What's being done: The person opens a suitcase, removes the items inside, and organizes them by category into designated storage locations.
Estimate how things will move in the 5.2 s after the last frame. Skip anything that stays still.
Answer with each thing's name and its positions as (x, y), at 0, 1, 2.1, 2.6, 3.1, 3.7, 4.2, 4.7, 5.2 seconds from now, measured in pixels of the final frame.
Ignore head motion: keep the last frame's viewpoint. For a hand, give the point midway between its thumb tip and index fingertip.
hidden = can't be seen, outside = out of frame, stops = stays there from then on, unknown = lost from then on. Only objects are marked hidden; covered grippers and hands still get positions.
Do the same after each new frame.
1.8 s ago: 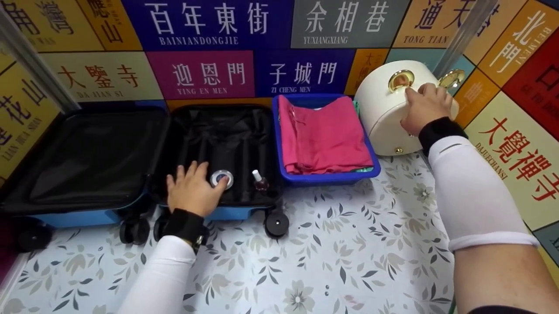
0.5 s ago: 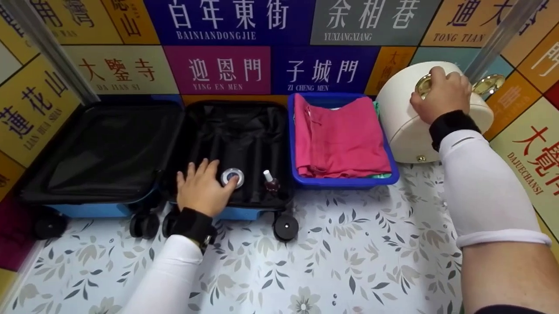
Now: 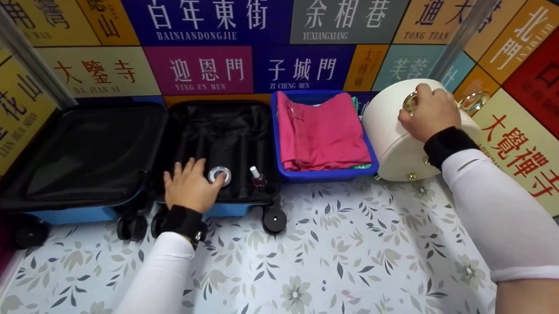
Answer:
cream cosmetic organizer with gold ears and drawers: (411, 131) (436, 170) (430, 198) (416, 208) (369, 221) (363, 219) (362, 219) stops
right hand: (415, 97) (431, 119) (483, 184) (467, 213) (390, 217) (360, 159) stops

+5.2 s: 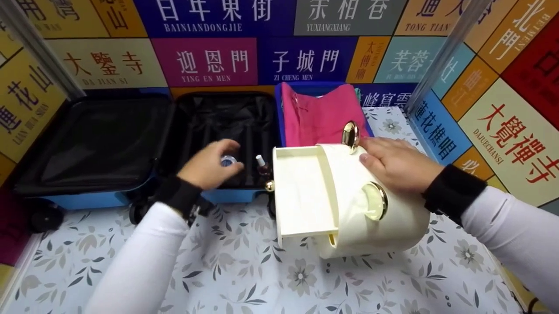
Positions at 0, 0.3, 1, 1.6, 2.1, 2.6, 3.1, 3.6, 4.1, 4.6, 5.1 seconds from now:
small round silver jar with blue label: (228, 162) (228, 162) (233, 170) (235, 174) (243, 144) (295, 160) (307, 191) (303, 194) (315, 193) hidden hidden
left hand: (250, 154) (238, 153) (238, 168) (241, 164) (251, 141) (307, 156) (313, 194) (310, 170) (299, 175) (335, 172) (323, 195)

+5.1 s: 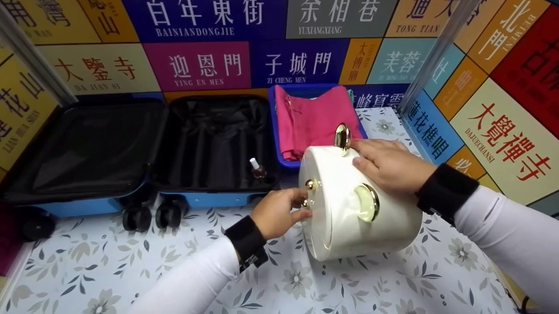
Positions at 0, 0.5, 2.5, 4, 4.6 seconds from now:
dark red nail polish bottle with white cap: (258, 169) (258, 169) hidden (282, 161) (303, 195)

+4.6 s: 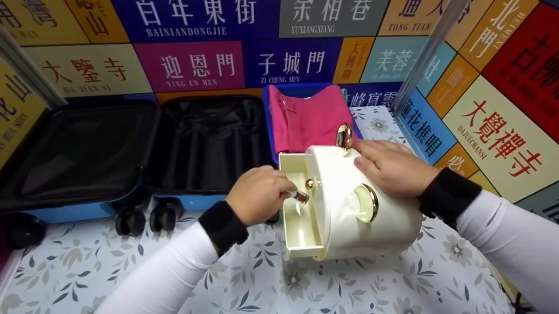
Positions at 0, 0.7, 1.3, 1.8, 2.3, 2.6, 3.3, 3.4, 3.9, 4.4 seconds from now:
cream cosmetic organizer with gold ears and drawers: (356, 202) (356, 202) (356, 202) (357, 202) (360, 203) (366, 203) (366, 205) (371, 201) (417, 189) hidden
dark red nail polish bottle with white cap: (299, 196) (301, 216) (304, 213) (304, 213) hidden hidden hidden hidden hidden hidden
left hand: (298, 191) (302, 208) (291, 188) (305, 194) (321, 197) (323, 199) (317, 189) (302, 177) (246, 158) unknown

